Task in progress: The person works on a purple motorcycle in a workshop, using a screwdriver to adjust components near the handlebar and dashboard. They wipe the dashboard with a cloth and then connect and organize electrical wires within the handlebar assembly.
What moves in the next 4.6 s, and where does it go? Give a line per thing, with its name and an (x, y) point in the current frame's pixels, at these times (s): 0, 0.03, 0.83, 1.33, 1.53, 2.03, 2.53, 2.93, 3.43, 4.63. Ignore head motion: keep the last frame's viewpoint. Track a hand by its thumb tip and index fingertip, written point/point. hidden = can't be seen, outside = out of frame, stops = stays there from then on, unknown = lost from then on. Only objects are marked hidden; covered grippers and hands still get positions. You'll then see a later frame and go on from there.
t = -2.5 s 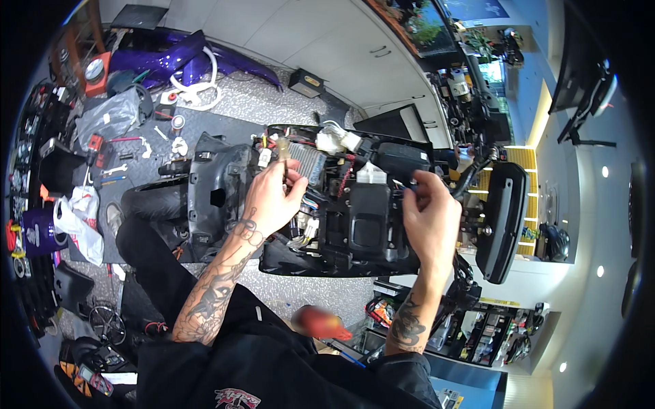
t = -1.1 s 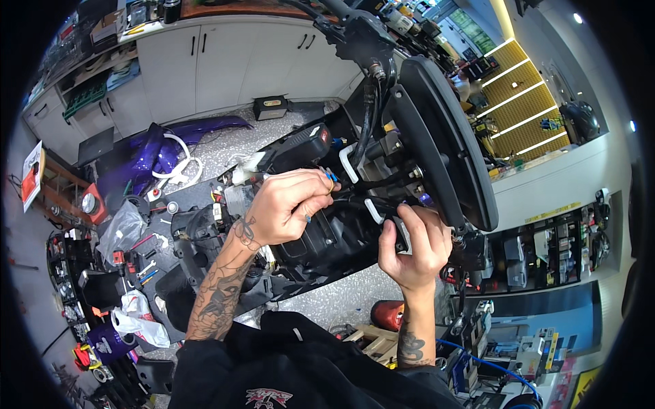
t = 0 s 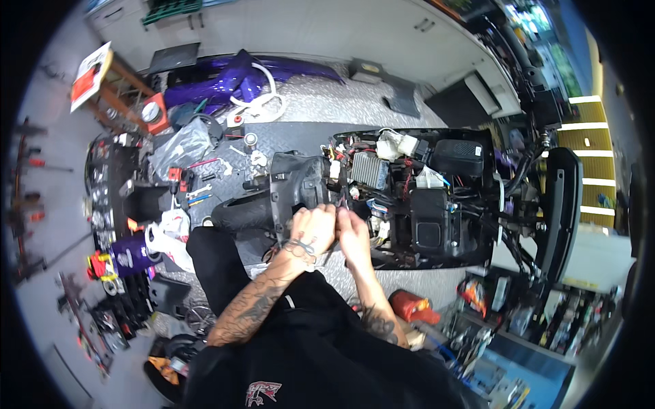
yellow wire with blue terminal: hidden hidden (441, 187) (441, 187) (441, 187) (441, 187) (441, 187) (459, 188) hidden hidden
left hand: (332, 216)/(327, 213) (331, 221)/(327, 217) (326, 188)/(336, 187) (325, 190)/(330, 185) (326, 189)/(330, 186) (341, 226)/(379, 218) (383, 204)/(383, 205) (393, 218)/(395, 207) (410, 211)/(415, 216) (400, 205)/(410, 201)
right hand: (343, 213)/(334, 215) (344, 204)/(333, 209) (328, 199)/(325, 204) (327, 202)/(325, 206) (329, 203)/(326, 206) (361, 224)/(355, 217) (438, 224)/(447, 209) (460, 222)/(464, 210) (454, 214)/(451, 202) (430, 220)/(443, 201)

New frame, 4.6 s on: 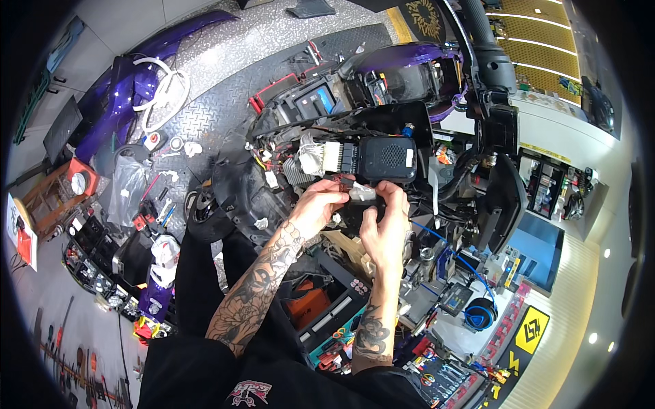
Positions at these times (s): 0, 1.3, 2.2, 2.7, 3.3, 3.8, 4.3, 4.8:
yellow wire with blue terminal: hidden (366, 187) (382, 187) hidden hidden hidden hidden (440, 177)
left hand: (343, 193)/(351, 179) (326, 193)/(315, 182) (352, 196)/(378, 175) (307, 187)/(316, 183) (329, 182)/(335, 182) (321, 190)/(318, 188) (343, 179)/(348, 179) (275, 195)/(289, 199)
right hand: (373, 210)/(381, 186) (378, 206)/(379, 185) (398, 207)/(398, 188) (419, 196)/(408, 180) (436, 192)/(434, 178) (435, 200)/(426, 183) (424, 183)/(430, 168) (427, 193)/(437, 178)

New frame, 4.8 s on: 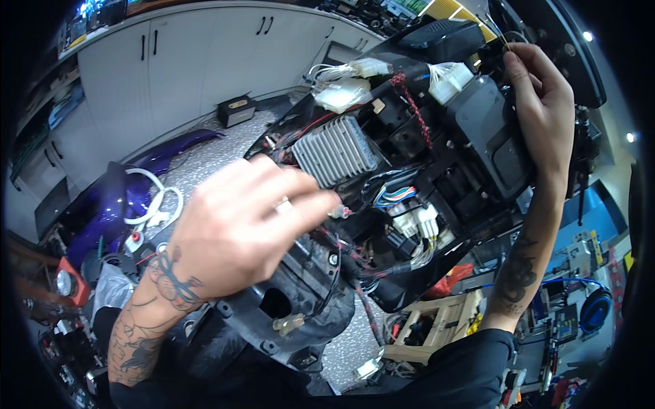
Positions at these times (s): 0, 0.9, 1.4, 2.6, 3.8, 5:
black cable with translucent connector: (291, 323) (280, 314) (279, 311) (283, 312) (339, 143) (182, 165)
yellow wire with blue terminal: (498, 33) (461, 56) stops
left hand: (291, 215)/(321, 200) (304, 217)/(304, 202) (299, 218)/(301, 203) (299, 221)/(303, 199) (316, 220)/(319, 199) (310, 220)/(310, 202)
right hand: (508, 59)/(500, 47) (330, 237)/(330, 217) (328, 243)/(335, 245) (336, 246)/(340, 236) (348, 192)/(356, 226) (261, 171)/(283, 187)

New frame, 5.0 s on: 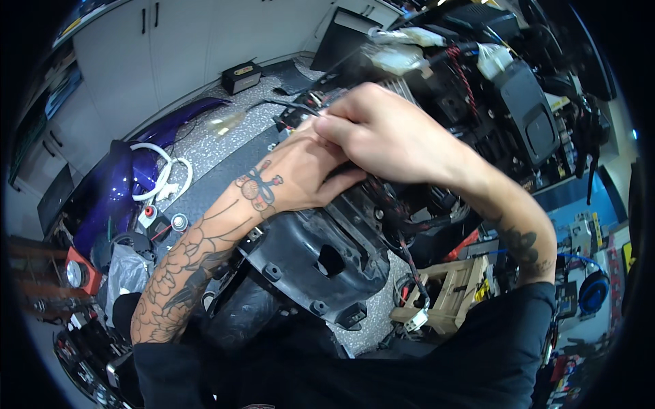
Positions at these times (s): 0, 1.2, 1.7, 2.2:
black cable with translucent connector: (233, 119) (374, 294) hidden hidden
left hand: (354, 177)/(352, 160) (342, 172)/(353, 164) (339, 171)/(349, 160) (344, 176)/(350, 160)
right hand: (319, 126)/(333, 143) (427, 272)/(429, 264) (398, 258)/(398, 236) (356, 181)/(368, 179)

